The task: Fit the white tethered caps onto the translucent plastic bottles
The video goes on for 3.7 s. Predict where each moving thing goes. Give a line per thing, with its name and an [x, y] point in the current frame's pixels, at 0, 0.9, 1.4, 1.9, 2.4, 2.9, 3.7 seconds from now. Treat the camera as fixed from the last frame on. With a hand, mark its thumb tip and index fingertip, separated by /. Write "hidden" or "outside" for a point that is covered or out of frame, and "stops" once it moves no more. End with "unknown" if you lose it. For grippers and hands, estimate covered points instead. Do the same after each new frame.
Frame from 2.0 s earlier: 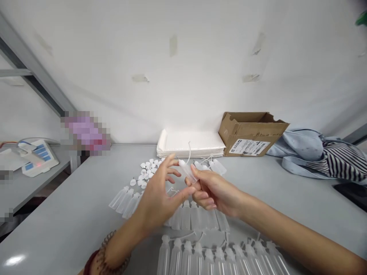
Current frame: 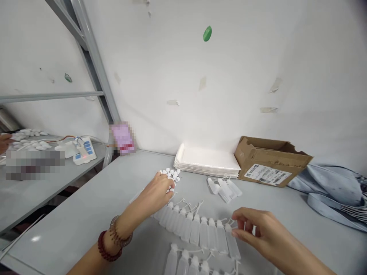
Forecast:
translucent plastic bottle: [232, 242] [232, 242] [232, 242] [230, 234] [235, 234] [234, 238] [224, 234]
small white cap: hidden hidden [181, 190] [188, 185] [205, 203] [206, 204] [216, 211]
left hand: [171, 190]/[175, 191] [176, 188]/[175, 195] [181, 191]/[181, 198] [192, 186]/[191, 184] [209, 204]/[209, 202] [210, 204]/[209, 203] [218, 210]/[214, 211]
right hand: [234, 227]/[231, 227] [236, 253]/[229, 233] [236, 248]/[226, 230] [234, 252]/[221, 222] [237, 249]/[228, 223] [240, 253]/[230, 229] [226, 252]/[219, 219]

